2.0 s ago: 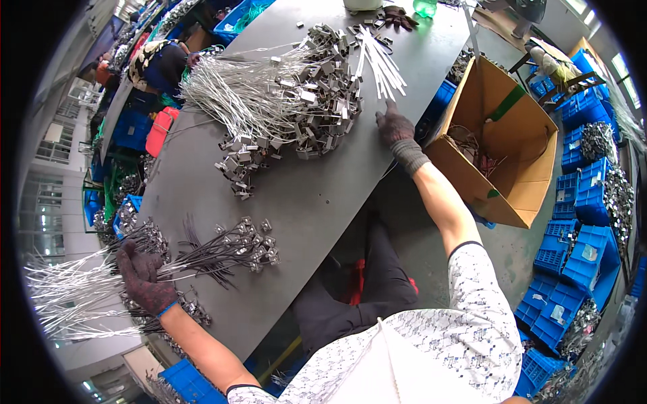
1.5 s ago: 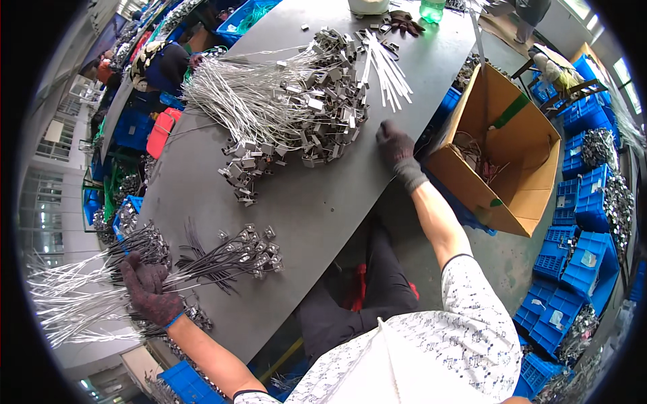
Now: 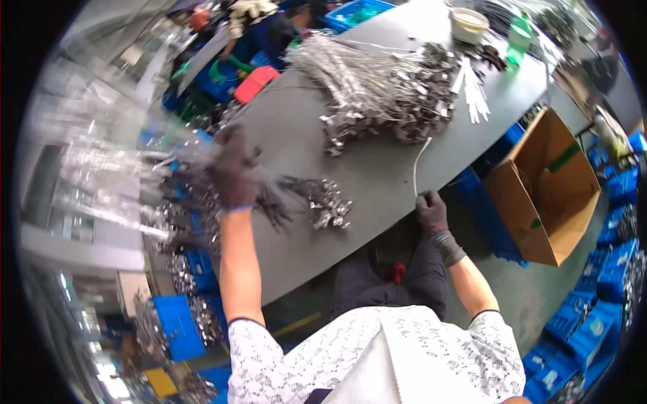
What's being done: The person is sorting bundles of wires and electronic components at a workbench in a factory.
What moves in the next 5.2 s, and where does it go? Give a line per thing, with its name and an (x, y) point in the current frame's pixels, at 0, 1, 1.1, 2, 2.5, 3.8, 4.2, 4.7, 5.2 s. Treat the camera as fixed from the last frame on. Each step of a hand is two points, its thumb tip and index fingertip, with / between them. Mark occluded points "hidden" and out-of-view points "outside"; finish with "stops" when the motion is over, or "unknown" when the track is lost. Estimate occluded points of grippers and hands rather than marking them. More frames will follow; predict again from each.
bundle of sleeved wires with metal ends: (238, 170) (228, 161) (230, 163) (247, 180) (247, 176) (239, 185) (242, 177) (239, 184) (230, 192)
white tie strip: (417, 164) hidden hidden (258, 181) (249, 180) (243, 186) (244, 173) (242, 185) (228, 187)
left hand: (241, 139)/(238, 131) (259, 166)/(267, 171) (255, 165)/(266, 174) (245, 191)/(241, 187) (226, 162)/(234, 158) (239, 177)/(240, 167) (228, 179)/(235, 177) (222, 165)/(235, 166) (219, 168)/(227, 166)
right hand: (419, 197)/(419, 197) (249, 243)/(250, 241) (249, 243)/(250, 239) (296, 202)/(279, 197) (273, 164)/(265, 154) (257, 189)/(241, 184) (259, 166)/(261, 165) (250, 157)/(244, 151) (236, 179)/(243, 178)

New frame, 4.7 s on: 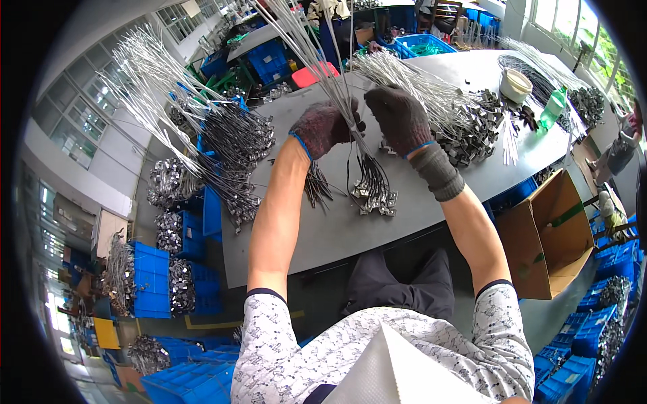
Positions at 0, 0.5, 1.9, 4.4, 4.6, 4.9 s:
bundle of sleeved wires with metal ends: (352, 125) (343, 127) (351, 129) (268, 140) (228, 139) (224, 135)
left hand: (347, 102)/(354, 110) (349, 101)/(350, 105) (332, 128)/(333, 134) (202, 53)/(224, 65) (203, 62)/(212, 75) (217, 114)/(203, 115)
right hand: (376, 107)/(372, 100) (368, 114)/(367, 119) (366, 129)/(366, 125) (402, 210)/(402, 205) stops

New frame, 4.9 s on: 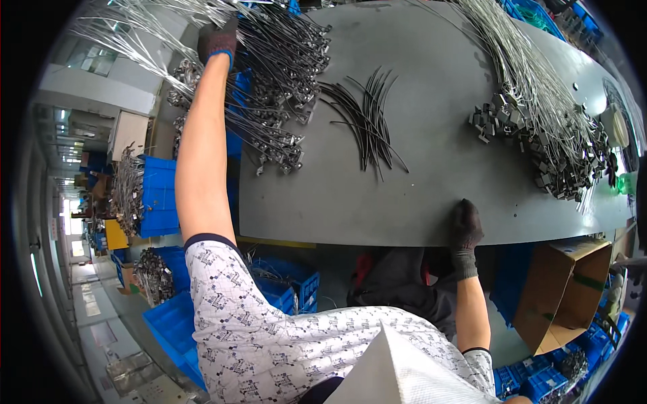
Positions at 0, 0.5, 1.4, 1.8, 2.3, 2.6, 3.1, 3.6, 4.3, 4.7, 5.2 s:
silver wire with metal end: hidden hidden hidden hidden (527, 184) (507, 236) (477, 262) (470, 248) (500, 133) (451, 105) (456, 103)
thin black sleeve tube: hidden hidden hidden hidden hidden (414, 140) (493, 206) (461, 90) (502, 189) (459, 152) (465, 160)
left hand: (236, 24)/(215, 25) (398, 150)/(381, 157) (399, 166)/(394, 168) (386, 168)/(380, 168) (385, 164)/(384, 162) (425, 179)/(425, 182) (503, 229)/(502, 234) (501, 155)/(499, 158) (498, 244)/(492, 241) (456, 186)/(453, 184) (393, 171)/(387, 171)
right hand: (462, 208)/(466, 201) (462, 209)/(467, 201) (511, 132)/(518, 124) (505, 159)/(510, 165) (510, 228)/(513, 224) (459, 344)/(457, 346) (436, 360)/(436, 354) (449, 351)/(449, 344) (497, 272)/(502, 259) (504, 193)/(517, 180) (537, 173)/(543, 165)

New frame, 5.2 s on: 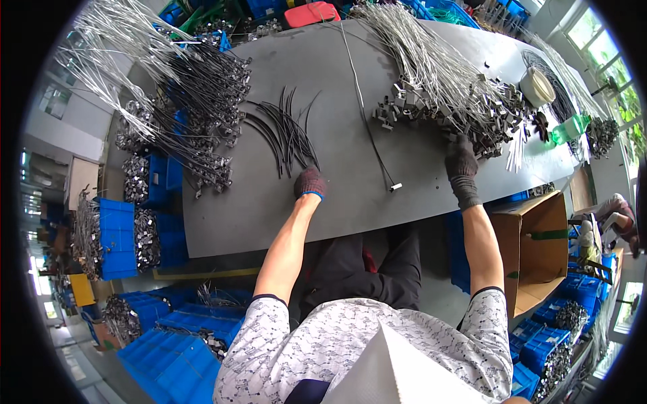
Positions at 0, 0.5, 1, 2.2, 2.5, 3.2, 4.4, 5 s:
silver wire with metal end: hidden (457, 118) (456, 160) (415, 229) (394, 184) (377, 169) (351, 107) (351, 107)
silver wire with metal end: hidden hidden hidden hidden hidden hidden (480, 167) (436, 225)
thin black sleeve tube: hidden (310, 162) (358, 181) (389, 170) (385, 165) (368, 149) (365, 142) (365, 142)
thin black sleeve tube: hidden hidden hidden hidden hidden hidden (318, 158) (422, 169)
left hand: (319, 174)/(315, 176) (331, 198)/(329, 198) (361, 205)/(364, 203) (416, 195)/(414, 195) (413, 191)/(414, 198) (393, 184)/(393, 188) (337, 183)/(338, 187) (436, 215)/(434, 214)
right hand: (455, 145)/(460, 137) (466, 148)/(471, 149) (448, 231)/(450, 230) (428, 317)/(427, 317) (426, 265)/(427, 261) (425, 267)/(427, 260) (458, 216)/(462, 217) (414, 349)/(413, 344)

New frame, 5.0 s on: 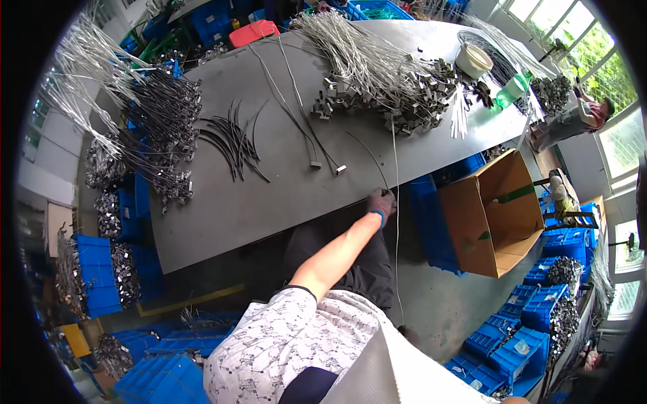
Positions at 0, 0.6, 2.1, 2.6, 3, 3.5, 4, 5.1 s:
silver wire with metal end: (397, 207) (382, 209) (303, 108) stops
silver wire with metal end: hidden hidden (380, 98) (399, 183) (392, 222) (373, 212) (370, 218) (315, 109)
thin black sleeve tube: (372, 155) (292, 85) (315, 146) stops
thin black sleeve tube: hidden hidden (252, 159) (299, 151) (358, 144) (266, 90) (313, 130) (327, 140)
left hand: (392, 193)/(391, 193) (348, 124)/(349, 124) (275, 180)/(272, 186) (350, 190)/(352, 190) (383, 161)/(384, 163) (330, 104)/(334, 109) (330, 146)/(329, 149) (339, 178)/(342, 181)
right hand: (403, 334)/(402, 330) (415, 331)/(413, 327) (407, 136)/(407, 144) (415, 300)/(415, 302) (417, 337)/(416, 336) (424, 323)/(424, 321) (426, 304)/(430, 300) (345, 177)/(347, 174)

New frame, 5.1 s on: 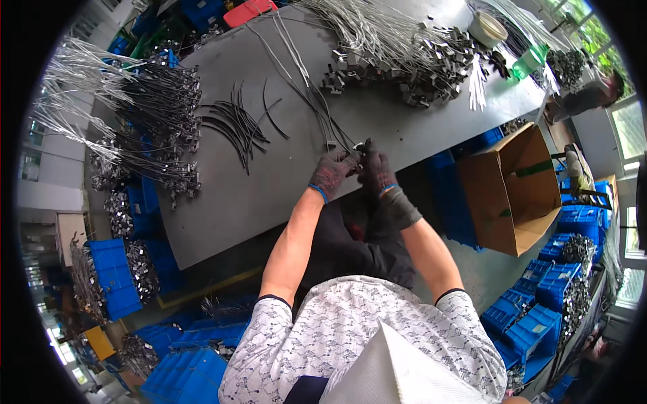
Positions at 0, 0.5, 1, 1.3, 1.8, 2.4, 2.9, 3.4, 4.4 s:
silver wire with metal end: hidden hidden (391, 51) (414, 66) (446, 161) (397, 187) (381, 188) (321, 93) (309, 84)
thin black sleeve tube: (267, 111) (261, 108) (229, 113) (258, 113) (288, 96) (330, 75) (343, 100) (359, 119) (322, 119)
left hand: (346, 159)/(350, 162) (283, 131)/(275, 137) (263, 122)/(265, 125) (263, 131)/(267, 130) (371, 146)/(373, 147) (362, 88)/(366, 94) (363, 120)/(363, 124) (388, 174)/(387, 177) (248, 171)/(243, 174)
right hand: (353, 157)/(354, 152) (413, 86)/(416, 80) (424, 88)/(431, 82) (429, 95)/(437, 94) (422, 275)/(425, 273) (427, 313)/(425, 308) (433, 302)/(430, 298) (384, 192)/(386, 177) (421, 105)/(431, 96)

